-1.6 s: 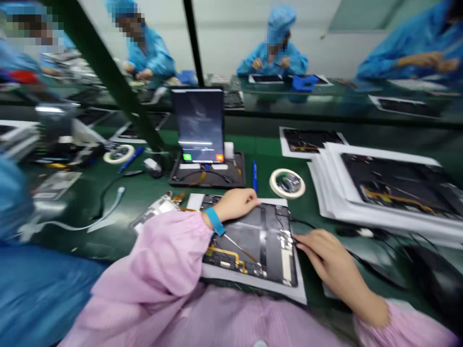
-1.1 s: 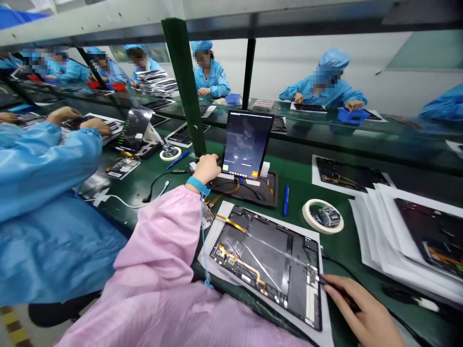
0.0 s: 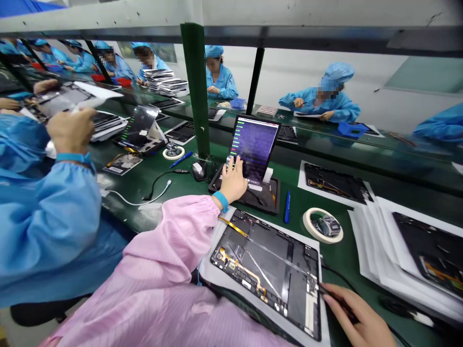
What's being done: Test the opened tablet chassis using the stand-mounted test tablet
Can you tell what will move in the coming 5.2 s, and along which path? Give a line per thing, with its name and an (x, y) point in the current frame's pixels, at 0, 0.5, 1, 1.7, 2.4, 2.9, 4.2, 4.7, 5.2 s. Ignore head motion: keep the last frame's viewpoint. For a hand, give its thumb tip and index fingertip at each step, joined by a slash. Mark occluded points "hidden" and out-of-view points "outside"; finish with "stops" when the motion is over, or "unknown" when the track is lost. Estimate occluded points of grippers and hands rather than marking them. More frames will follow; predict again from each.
black test cable with silver plug: (326, 267) (326, 267) (326, 267) (326, 267) (336, 284) (324, 280) stops
left hand: (243, 179)/(243, 161) (255, 180)/(252, 159) (262, 183)/(263, 162) (289, 232)/(286, 235) (285, 231)/(282, 233) (285, 231)/(282, 233) (288, 230)/(284, 231) (287, 230)/(284, 232) (292, 235)/(283, 233)
right hand: (328, 300)/(322, 289) (328, 301)/(323, 290) (326, 301)/(321, 284) (328, 301)/(328, 295) (338, 284)/(335, 280) (318, 281)/(316, 277) unknown

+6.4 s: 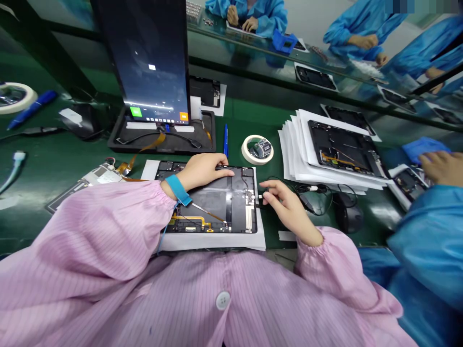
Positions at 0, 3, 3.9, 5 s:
blue pen: (226, 140) (226, 140) (226, 140) (281, 186)
left hand: (234, 173)/(225, 168) (237, 170)/(227, 167) (235, 171)/(228, 166) (192, 153)/(185, 152)

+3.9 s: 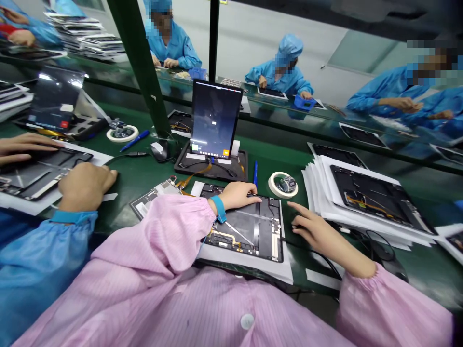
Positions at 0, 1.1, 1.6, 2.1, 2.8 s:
blue pen: (255, 173) (307, 217) (312, 223) (318, 226) (253, 174)
left hand: (262, 200)/(256, 196) (233, 181)/(227, 179) (241, 218)/(231, 208) (241, 215)/(232, 207) (221, 205)/(215, 209)
right hand: (295, 225)/(292, 226) (290, 204)/(286, 206) (279, 214)/(283, 219) (282, 212)/(286, 218) (273, 152)/(275, 153)

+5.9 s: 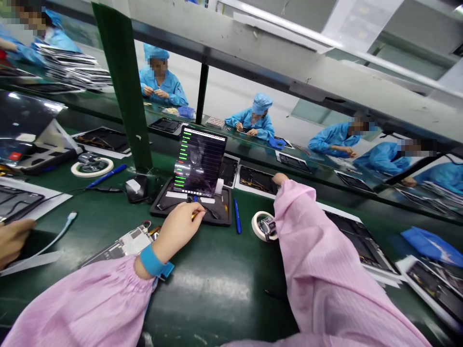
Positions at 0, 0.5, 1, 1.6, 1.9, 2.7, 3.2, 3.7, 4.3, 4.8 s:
opened tablet chassis on white sheet: hidden (256, 171) (315, 150) (219, 277) (220, 283) stops
black test cable with black plug: (271, 293) (271, 293) (271, 293) (271, 293) (271, 293) (271, 293) (271, 293) (271, 293) (271, 293) (282, 283)
orange flex ribbon cable: (194, 215) (195, 214) (190, 200) (185, 242) (191, 257) (197, 261) (197, 261) (198, 262) (192, 260) (186, 258)
left hand: (203, 213)/(204, 214) (202, 212)/(205, 215) (196, 202)/(195, 205) (201, 234)/(202, 234) (196, 253)/(199, 257) (193, 258)/(197, 262) (194, 260)/(196, 264) (196, 260)/(195, 264) (208, 251)/(207, 248) (207, 187)/(200, 171)

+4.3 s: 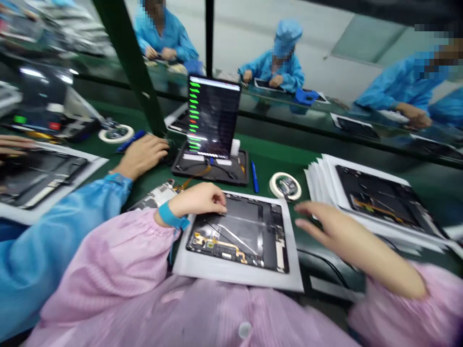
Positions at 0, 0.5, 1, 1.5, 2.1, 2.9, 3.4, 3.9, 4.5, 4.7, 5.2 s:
black test cable with black plug: (302, 252) (302, 235) (303, 235) (304, 243) (300, 242) (299, 240) (295, 240) stops
left hand: (228, 204)/(227, 202) (224, 146)/(216, 128) (262, 201)/(256, 199) (264, 204)/(256, 205) (267, 202)/(259, 203) (265, 202)/(258, 203) (267, 202)/(259, 202) stops
right hand: (298, 217)/(296, 209) (304, 245)/(300, 234) (309, 243)/(301, 239) (298, 242)/(291, 240) (294, 244)/(287, 240) (301, 246)/(293, 239) (295, 244)/(288, 236) (293, 247)/(287, 233) stops

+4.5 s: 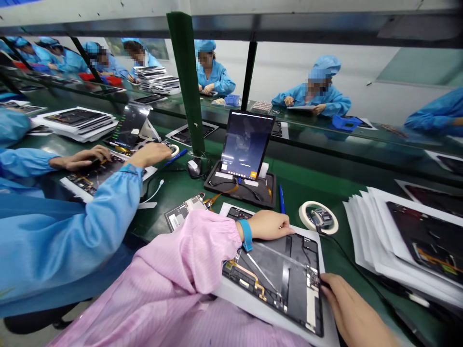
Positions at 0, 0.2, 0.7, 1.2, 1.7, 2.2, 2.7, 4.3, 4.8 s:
black test cable with black plug: (326, 283) (325, 283) (325, 285) (331, 304) (326, 319) (326, 319) (326, 319) hidden hidden
black test cable with silver plug: (319, 228) (319, 228) (319, 228) (319, 228) (324, 236) (324, 247) (323, 284) (313, 264) (321, 276)
left hand: (295, 232)/(285, 229) (295, 233)/(285, 230) (295, 233)/(285, 230) (295, 234)/(286, 231) (229, 166)/(229, 166) (274, 220)/(271, 221) (282, 231)/(274, 227) (287, 224)/(275, 225) (285, 224)/(275, 224)
right hand: (324, 289)/(317, 281) (322, 290)/(316, 281) (325, 294)/(317, 279) (332, 309)/(325, 303) (333, 249)/(332, 249) (331, 254)/(320, 246) (324, 282)/(322, 283) (312, 275)/(310, 258) unknown

